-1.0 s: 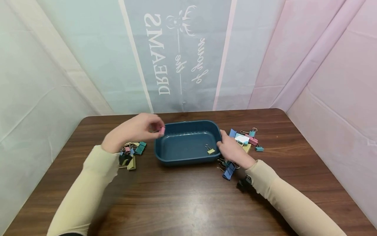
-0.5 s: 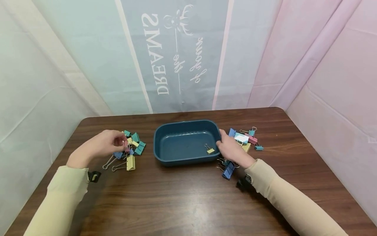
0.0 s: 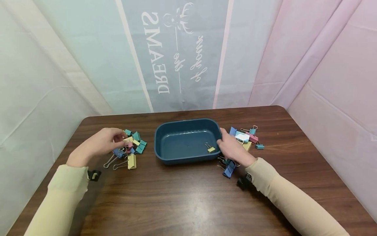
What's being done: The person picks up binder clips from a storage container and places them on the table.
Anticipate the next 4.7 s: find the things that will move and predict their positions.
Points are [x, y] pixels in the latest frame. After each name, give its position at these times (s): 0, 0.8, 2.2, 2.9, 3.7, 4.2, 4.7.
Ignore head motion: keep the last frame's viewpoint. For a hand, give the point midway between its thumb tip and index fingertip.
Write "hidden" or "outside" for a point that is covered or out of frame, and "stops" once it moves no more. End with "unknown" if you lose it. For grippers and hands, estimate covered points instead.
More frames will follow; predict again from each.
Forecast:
small yellow binder clip: [211, 149] [211, 149] [208, 148] hidden hidden [120, 143] hidden
left hand: [129, 143] [189, 128] [212, 151] [207, 147] [164, 132] [130, 148] [129, 152]

